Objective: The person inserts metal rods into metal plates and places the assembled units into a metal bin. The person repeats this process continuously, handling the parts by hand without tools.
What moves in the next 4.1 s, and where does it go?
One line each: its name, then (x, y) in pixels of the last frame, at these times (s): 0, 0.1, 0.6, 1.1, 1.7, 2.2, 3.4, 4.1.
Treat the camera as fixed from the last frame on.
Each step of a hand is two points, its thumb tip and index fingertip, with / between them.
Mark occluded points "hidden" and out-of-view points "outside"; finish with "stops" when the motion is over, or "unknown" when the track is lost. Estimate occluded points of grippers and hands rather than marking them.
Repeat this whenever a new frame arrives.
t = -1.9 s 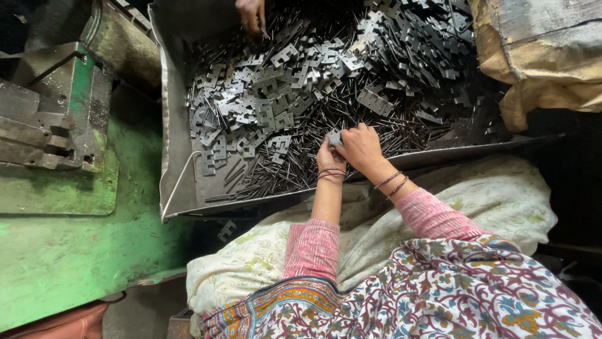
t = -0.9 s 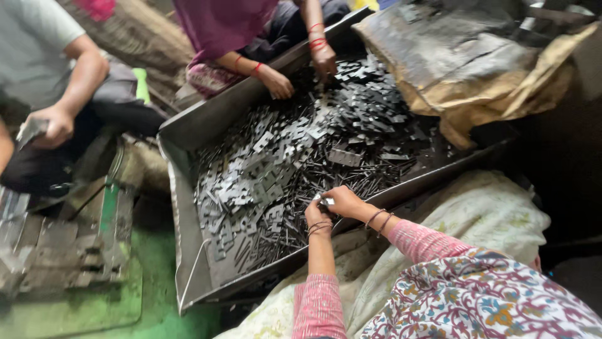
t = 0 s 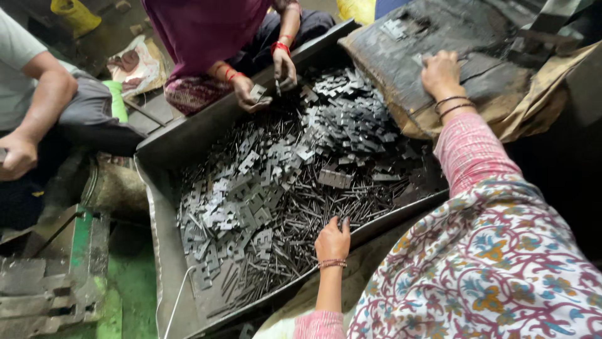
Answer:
notched metal hinge plate: hidden hidden hidden hidden hidden (232, 226) (323, 215) (324, 228)
left hand: (346, 219)/(335, 218) (347, 219)/(336, 220) (334, 219)/(331, 214) (269, 215)/(263, 206) (255, 237)/(245, 246) (239, 237)/(228, 224) (318, 208)/(315, 207) (317, 221)/(315, 217)
right hand: (425, 69)/(423, 63) (427, 70)/(425, 60) (352, 210)/(346, 203) (353, 209)/(354, 205) (351, 210)/(353, 207) (353, 209)/(355, 207) (350, 208)/(351, 205) (334, 221)/(337, 214)

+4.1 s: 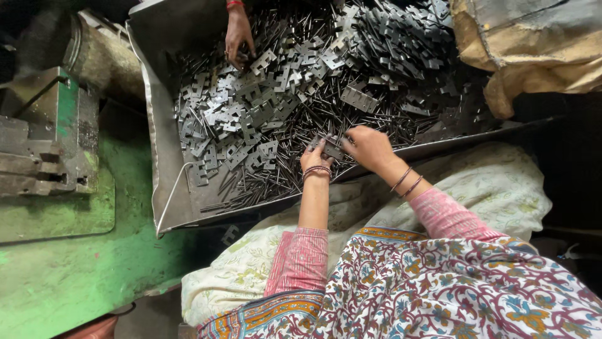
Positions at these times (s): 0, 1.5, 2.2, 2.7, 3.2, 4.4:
left hand: (322, 140)/(320, 136) (321, 141)/(317, 132) (315, 136)/(322, 135) (314, 140)/(322, 134) (309, 137)/(319, 131) (321, 140)/(319, 129)
right hand: (345, 141)/(349, 135) (413, 108)/(417, 106) (342, 145)/(338, 144) (341, 134)/(325, 132) (329, 155)/(332, 139) (332, 156)/(331, 133)

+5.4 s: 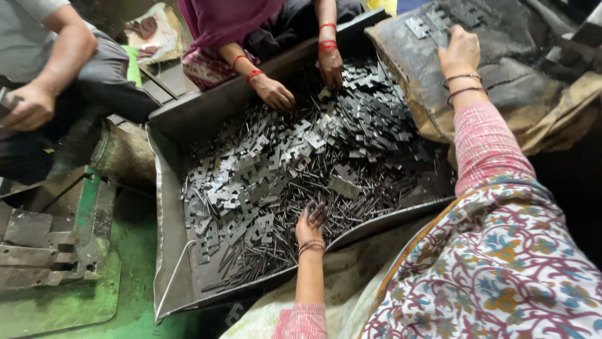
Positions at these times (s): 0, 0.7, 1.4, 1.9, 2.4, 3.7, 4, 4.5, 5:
notched metal hinge plate: hidden hidden hidden hidden hidden (293, 177) (302, 187) (301, 195) (309, 205)
left hand: (305, 209)/(313, 203) (312, 213)/(310, 208) (264, 220)/(251, 220) (260, 229)/(256, 227) (261, 231)/(259, 226) (286, 186)/(294, 178) (294, 195)/(298, 183) (298, 197)/(298, 194) (315, 200)/(315, 200)
right hand: (440, 48)/(450, 34) (347, 205)/(348, 202) stops

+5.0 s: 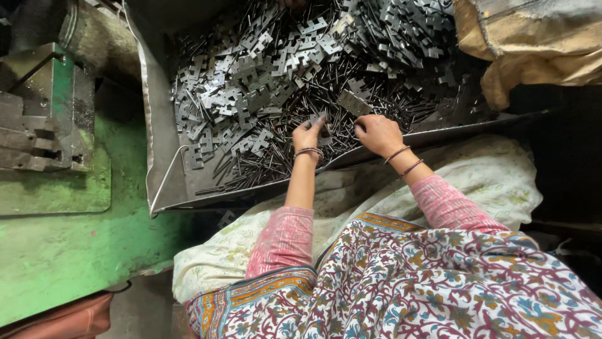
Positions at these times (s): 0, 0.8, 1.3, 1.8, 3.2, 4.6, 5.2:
dull grey notched metal plate: (355, 104) (353, 104) (341, 107) (338, 121) stops
notched metal hinge plate: (315, 122) (310, 131) (309, 130) (307, 132) (317, 129) stops
dark notched metal plate: (358, 89) (358, 89) (358, 89) (362, 91) (326, 123) (326, 133) (322, 131)
left hand: (322, 118)/(322, 118) (320, 134)/(312, 123) (316, 129)/(308, 120) (309, 127)/(305, 121) (311, 127)/(316, 125) (318, 127)/(319, 124) (313, 124)/(317, 122)
right hand: (356, 127)/(357, 124) (364, 109)/(366, 96) (356, 111)/(350, 102) (380, 97)/(374, 89) (317, 147)/(326, 139) (327, 133)/(329, 120) (323, 148)/(321, 120)

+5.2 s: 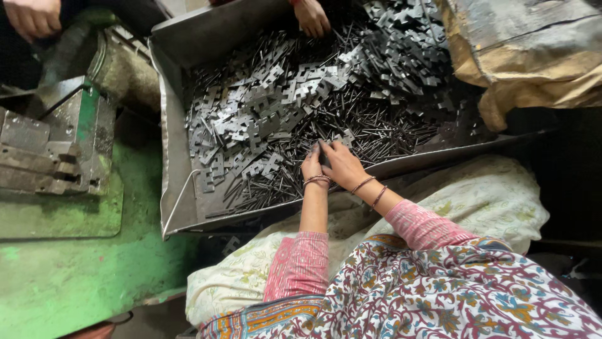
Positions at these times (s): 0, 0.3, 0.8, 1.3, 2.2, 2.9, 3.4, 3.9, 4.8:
notched metal hinge plate: (322, 152) (324, 153) (372, 83) outside hidden hidden hidden hidden hidden
dark notched metal plate: (324, 152) (325, 153) (373, 82) outside hidden hidden hidden hidden hidden
left hand: (315, 146)/(319, 145) (315, 147)/(324, 147) (329, 143)/(333, 142) (330, 145)/(336, 145) (473, 299)/(472, 298) outside outside/(525, 338) (269, 167)/(266, 161) (310, 157)/(309, 157)
right hand: (324, 167)/(322, 141) (326, 166)/(326, 142) (375, 92)/(374, 79) outside (386, 142)/(380, 130) (367, 156)/(371, 147) (374, 155)/(373, 144) (370, 149)/(370, 140) (366, 151)/(366, 140)

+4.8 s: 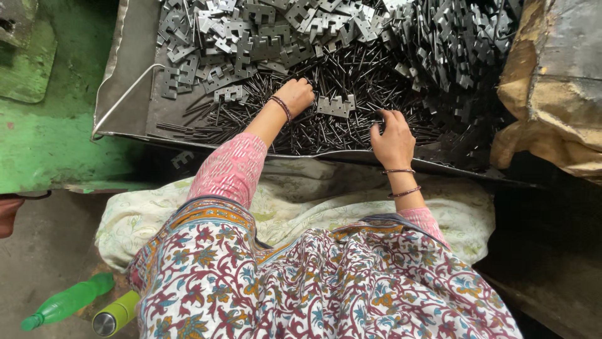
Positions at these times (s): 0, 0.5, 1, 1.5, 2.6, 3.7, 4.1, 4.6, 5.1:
notched metal hinge plate: hidden hidden (329, 107) (321, 106) (314, 113) (315, 115) (316, 113) (317, 112) (325, 118)
notched metal plate: hidden hidden hidden hidden hidden (360, 103) (324, 112) (328, 113) (327, 117)
left hand: (303, 100)/(303, 100) (289, 80)/(291, 77) (339, 118)/(337, 110) (329, 114)/(327, 104) (319, 111)/(314, 103) (321, 114)/(320, 107) (315, 108)/(319, 107) (315, 110)/(319, 104) (313, 103)/(319, 106)
right hand: (375, 124)/(380, 111) (376, 124)/(380, 113) (345, 118)/(347, 96) (360, 101)/(361, 88) (429, 86)/(435, 81) (369, 109)/(370, 100) (326, 131)/(323, 115) (334, 123)/(331, 107) (334, 105)/(329, 101)

